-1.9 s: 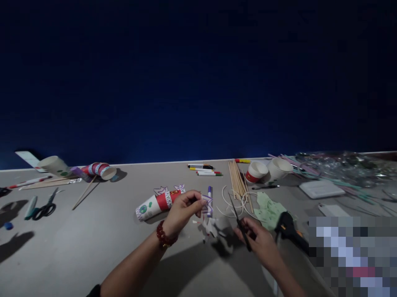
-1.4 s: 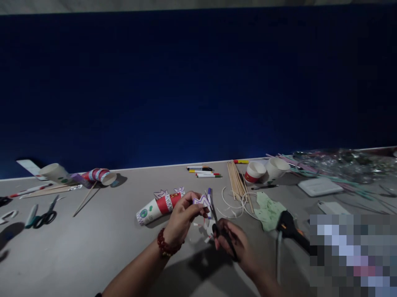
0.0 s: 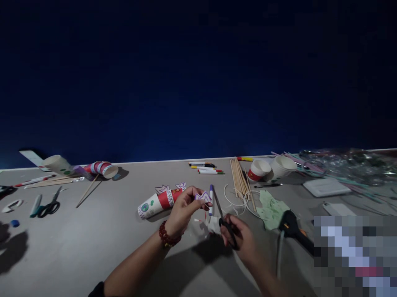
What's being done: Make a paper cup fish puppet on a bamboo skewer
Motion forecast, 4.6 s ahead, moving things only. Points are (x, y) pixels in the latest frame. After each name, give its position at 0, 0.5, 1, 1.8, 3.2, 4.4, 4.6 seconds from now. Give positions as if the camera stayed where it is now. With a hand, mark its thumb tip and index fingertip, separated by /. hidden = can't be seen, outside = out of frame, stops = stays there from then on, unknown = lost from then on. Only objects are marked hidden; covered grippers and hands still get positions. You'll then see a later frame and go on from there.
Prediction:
black-handled scissors: (223, 219) (222, 220) (222, 225) (226, 223) (223, 227) (232, 227) (233, 228)
small purple-patterned paper fin: (204, 199) (206, 203) (206, 208) (204, 207) (207, 213) (206, 206) (205, 203)
left hand: (208, 199)/(199, 200) (210, 205)/(199, 203) (212, 210)/(200, 208) (210, 208)/(200, 206) (209, 215)/(205, 211) (212, 207)/(205, 205) (212, 205)/(207, 200)
right hand: (217, 226)/(225, 231) (217, 232)/(225, 234) (224, 236)/(225, 238) (224, 232)/(232, 234) (221, 237)/(230, 236) (245, 239)/(242, 231) (242, 233)/(241, 232)

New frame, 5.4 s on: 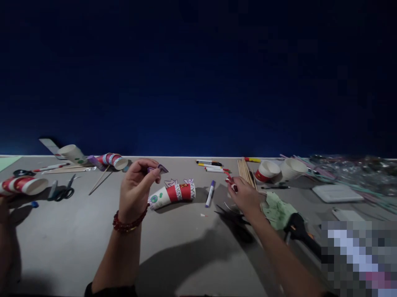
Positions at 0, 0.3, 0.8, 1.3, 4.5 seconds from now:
small purple-patterned paper fin: (160, 169) (171, 170) (206, 185) hidden (197, 211)
black hot glue gun: (300, 229) (300, 229) (299, 230) (297, 227) (227, 225)
left hand: (159, 169)/(156, 167) (169, 172)/(165, 170) (206, 185)/(201, 185) (266, 241)/(262, 237) (196, 209)/(191, 213)
right hand: (230, 184)/(231, 186) (230, 195)/(229, 186) (305, 240)/(304, 227) (302, 237)/(298, 222) (217, 229)/(222, 229)

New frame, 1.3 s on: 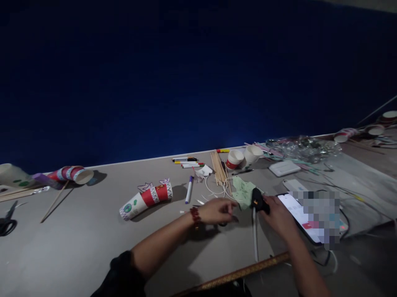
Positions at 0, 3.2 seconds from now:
black hot glue gun: (260, 201) (203, 216)
left hand: (235, 221)/(232, 218) (170, 209)/(166, 214)
right hand: (264, 209)/(261, 197) (193, 222)/(199, 221)

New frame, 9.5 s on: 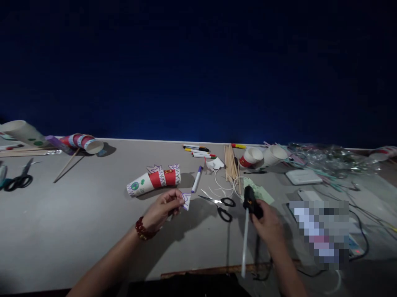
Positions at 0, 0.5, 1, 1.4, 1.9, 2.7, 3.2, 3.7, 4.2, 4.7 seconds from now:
small purple-patterned paper fin: (185, 199) (185, 202) (182, 201) (188, 175) (186, 175) stops
black hot glue gun: (252, 202) (262, 201) stops
left hand: (185, 199)/(181, 201) (185, 200)/(181, 203) (179, 204)/(181, 207) (148, 175)/(146, 169) (155, 186)/(149, 172) (155, 186)/(150, 174) stops
right hand: (252, 211)/(252, 201) (256, 203)/(259, 199) (186, 202)/(185, 206) (189, 174)/(191, 178) (185, 174)/(188, 177) (185, 177)/(188, 179) stops

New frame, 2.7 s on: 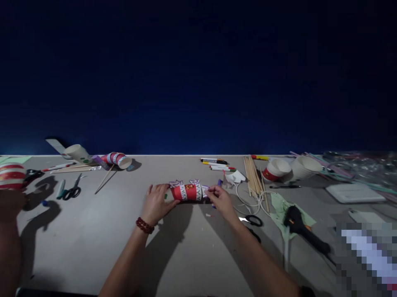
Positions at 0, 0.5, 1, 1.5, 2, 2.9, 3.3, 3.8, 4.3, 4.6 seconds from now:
small purple-patterned paper fin: (205, 191) (206, 192) (204, 193) (204, 194) (205, 192) (209, 190) (212, 190) stops
left hand: (176, 199)/(171, 187) (176, 199)/(172, 187) (177, 200)/(172, 188) (177, 200)/(172, 188) (177, 200)/(172, 188) (177, 202)/(175, 187) (178, 206)/(177, 188) (179, 208)/(179, 189) stops
right hand: (205, 190)/(208, 193) (206, 192)/(209, 195) (204, 192)/(208, 197) (204, 191)/(209, 196) (205, 191)/(208, 195) (209, 188)/(212, 192) (213, 189)/(215, 192) stops

